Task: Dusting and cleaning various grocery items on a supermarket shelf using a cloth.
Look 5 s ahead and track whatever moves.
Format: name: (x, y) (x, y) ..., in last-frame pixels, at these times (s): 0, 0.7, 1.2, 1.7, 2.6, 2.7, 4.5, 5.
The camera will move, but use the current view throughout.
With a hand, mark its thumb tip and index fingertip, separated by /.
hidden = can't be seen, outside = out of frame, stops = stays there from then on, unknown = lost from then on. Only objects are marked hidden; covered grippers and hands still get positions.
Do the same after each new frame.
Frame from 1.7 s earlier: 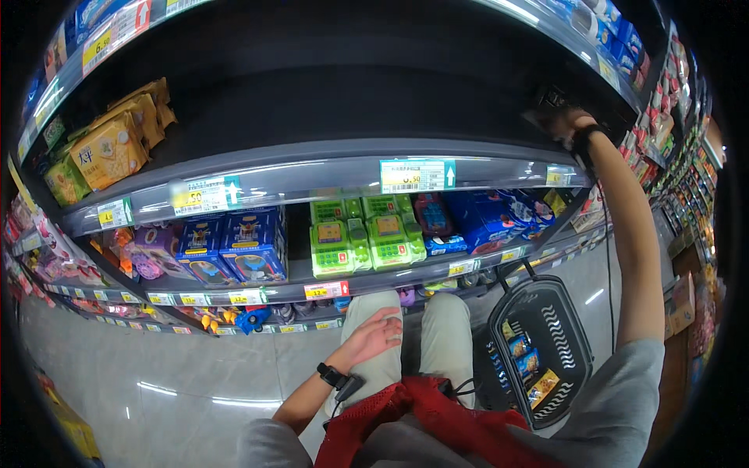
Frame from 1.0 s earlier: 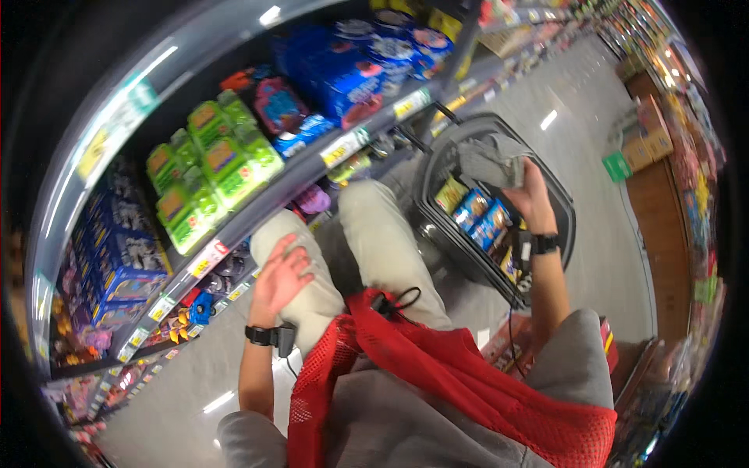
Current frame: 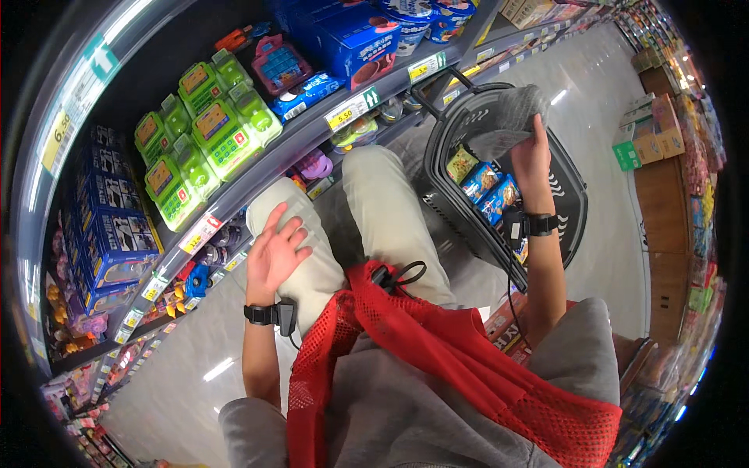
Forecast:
grey striped cloth: (506, 119) (438, 142) (416, 177) (435, 108) stops
green cookie packs: (461, 164) (461, 164) (461, 164) (461, 164) (449, 181) (448, 181) (615, 140) hidden
left hand: (268, 231)/(286, 202) (371, 133)/(411, 127) (409, 183)/(408, 158) (361, 179)/(364, 166) (254, 235)/(265, 215) (256, 234)/(267, 214) (484, 216)/(610, 55) unknown
right hand: (535, 115)/(518, 102) (475, 133)/(465, 107) (437, 162)/(434, 147) (447, 96)/(454, 80) (454, 178)/(455, 151) (453, 178)/(457, 151) (605, 189)/(630, 26) (567, 140)/(576, 88)

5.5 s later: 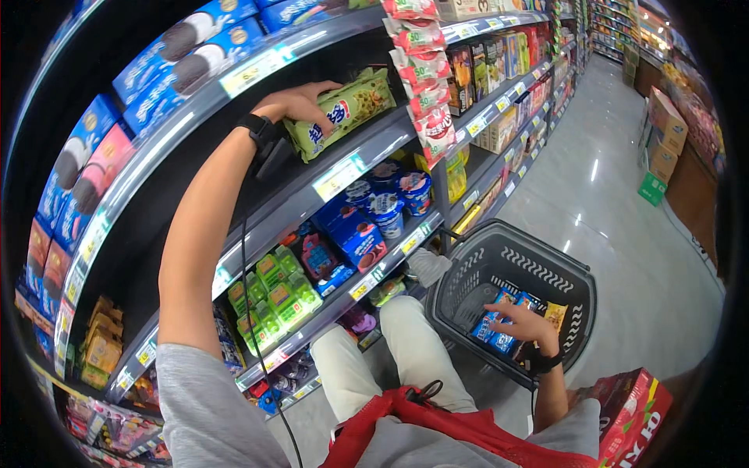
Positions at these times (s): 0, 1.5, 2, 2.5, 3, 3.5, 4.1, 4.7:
green cookie packs: (342, 112) (338, 131) stops
blue cookie packs: (493, 318) (492, 325) (493, 325) (496, 261) (374, 208) (254, 177) (276, 171) (259, 173)
left hand: (327, 133)/(340, 88) (294, 380)/(302, 372) (312, 371)/(321, 358) (383, 350)/(406, 304) (304, 279)/(309, 199) (228, 205)/(230, 144) (264, 195)/(259, 135) (252, 192)/(249, 150)
right hand: (492, 328)/(490, 306) (500, 313)/(509, 291) (500, 318)/(503, 282) (513, 274)/(506, 231) (376, 266)/(381, 136) (438, 209)/(428, 180) (514, 286)/(521, 278) (491, 316)/(498, 298)

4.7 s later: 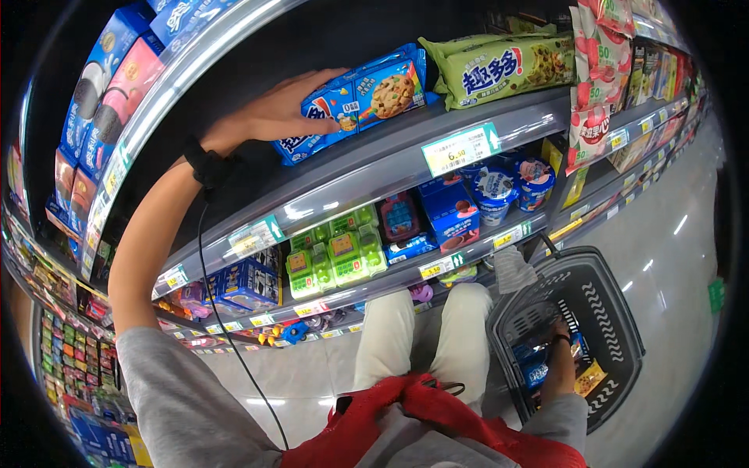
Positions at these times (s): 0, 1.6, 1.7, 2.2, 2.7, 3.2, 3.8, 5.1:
blue cookie packs: (355, 103) (342, 81) (343, 78) hidden hidden hidden hidden (288, 105)
blue cookie packs: (534, 355) (348, 128) (347, 125) (358, 110) (343, 133) stops
blue cookie packs: (536, 374) (536, 374) (536, 374) (536, 374) (555, 365) (553, 367) (570, 351) (243, 150)
left hand: (339, 127)/(347, 72) (306, 139)/(322, 93) (308, 148)/(321, 92) (307, 148)/(310, 94) (283, 245)/(311, 227) (321, 311)/(343, 294) (325, 335)/(358, 313) (248, 149)/(260, 105)
right hand: (542, 334)/(558, 319) (419, 80)/(426, 27) (420, 91)/(416, 44) (577, 233)/(572, 212) (563, 357)/(586, 334) (567, 367)/(579, 354) (590, 366)/(608, 316) (583, 342)/(600, 322)

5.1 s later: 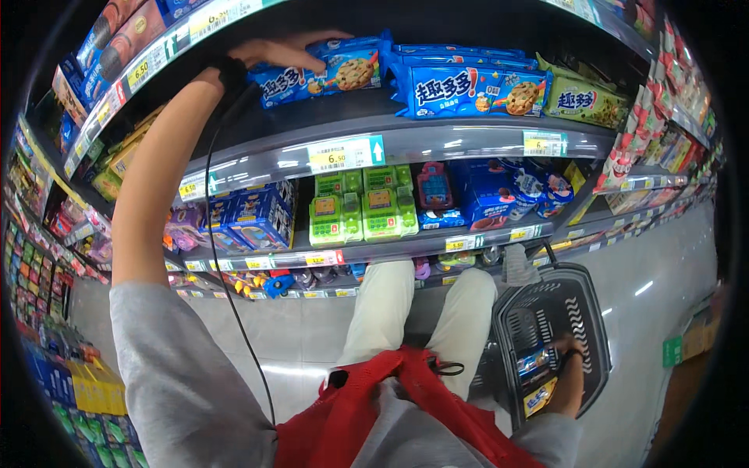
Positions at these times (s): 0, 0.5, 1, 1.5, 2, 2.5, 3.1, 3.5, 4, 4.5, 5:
blue cookie packs: (318, 73) (276, 70) (252, 73) (293, 75) (312, 74) (338, 71) (325, 64) (313, 57) (329, 50) (348, 54) hidden
blue cookie packs: (536, 362) (526, 356) (522, 366) (526, 368) (530, 355) (578, 291) (271, 85) (291, 106) (314, 99) (321, 102) (309, 97)
left hand: (324, 73)/(350, 38) (286, 63)/(304, 32) (286, 63)/(288, 41) (314, 92)/(319, 50) (320, 89)/(334, 49) (348, 91)/(362, 35) (275, 120)/(290, 43) (274, 137)/(284, 65) (288, 127)/(315, 57) (275, 128)/(304, 65) (260, 101)/(254, 50)
right hand: (551, 348)/(567, 334) (519, 318)/(532, 308) (524, 376)/(546, 357) (554, 360)/(546, 361) (530, 363)/(535, 350) (592, 317)/(618, 278) (358, 73)/(393, 15) (362, 97)/(382, 53) (445, 143)/(442, 90) (566, 273)/(586, 235) (558, 390)/(575, 375)

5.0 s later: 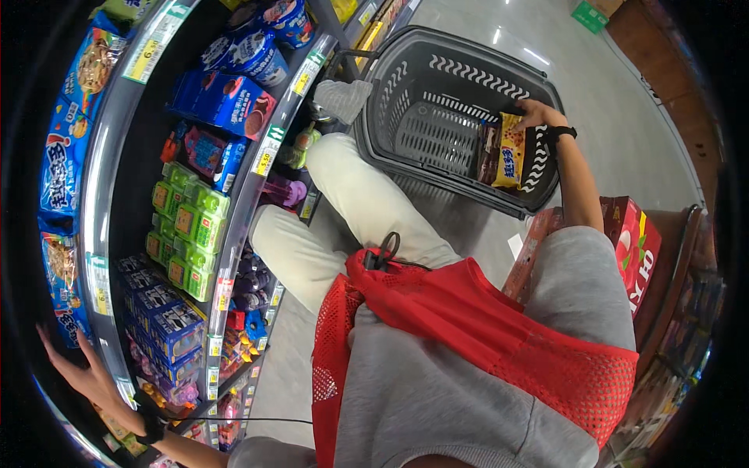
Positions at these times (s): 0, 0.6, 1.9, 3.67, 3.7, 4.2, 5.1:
yellow and brown cookie packs: (506, 151) (498, 154) (361, 197) (98, 356) (98, 354) (96, 357) (65, 337)
left hand: (70, 332)/(40, 325) (132, 378)/(111, 374) (378, 272)/(305, 187) (117, 380)/(68, 331) (119, 379)/(69, 330) (116, 383)/(71, 336) (83, 357)/(49, 348)
right hand: (515, 133)/(515, 105) (515, 149)/(504, 130) (481, 183)/(387, 85) (94, 333)/(64, 321) (94, 332)/(65, 322) (81, 327)/(67, 326) (80, 323)/(65, 319)

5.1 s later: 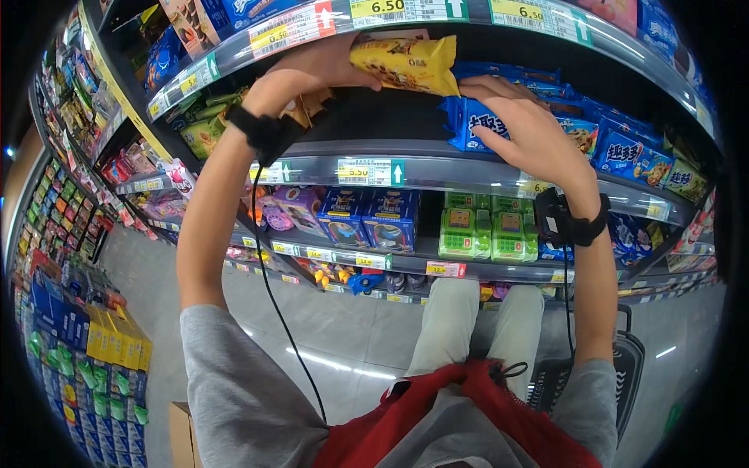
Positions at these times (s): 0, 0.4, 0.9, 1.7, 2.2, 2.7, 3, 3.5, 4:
blue cookie packs: (521, 126) (523, 127) (523, 125) (540, 138) stops
yellow and brown cookie packs: (396, 63) (385, 73) (381, 90) (396, 87) (368, 89) stops
brown-and-white cookie pack bunch: (577, 427) (577, 427) (577, 427) (577, 427) (577, 427) (534, 439) (533, 439) (529, 444) (605, 407)
left hand: (379, 90)/(372, 25) (380, 96)/(386, 26) (385, 115)/(412, 61) (400, 110)/(423, 64) (312, 101)/(309, 66) (360, 228)/(363, 207) (399, 261)/(405, 252) (419, 287)/(423, 286) (445, 301)/(455, 298)
right hand: (482, 125)/(470, 92) (481, 122)/(467, 92) (482, 125)/(465, 94) (497, 130)/(488, 96) (618, 398)/(628, 386) (546, 441)/(562, 434) (544, 443)/(556, 433) (539, 450)/(544, 439) (604, 426)/(633, 394)

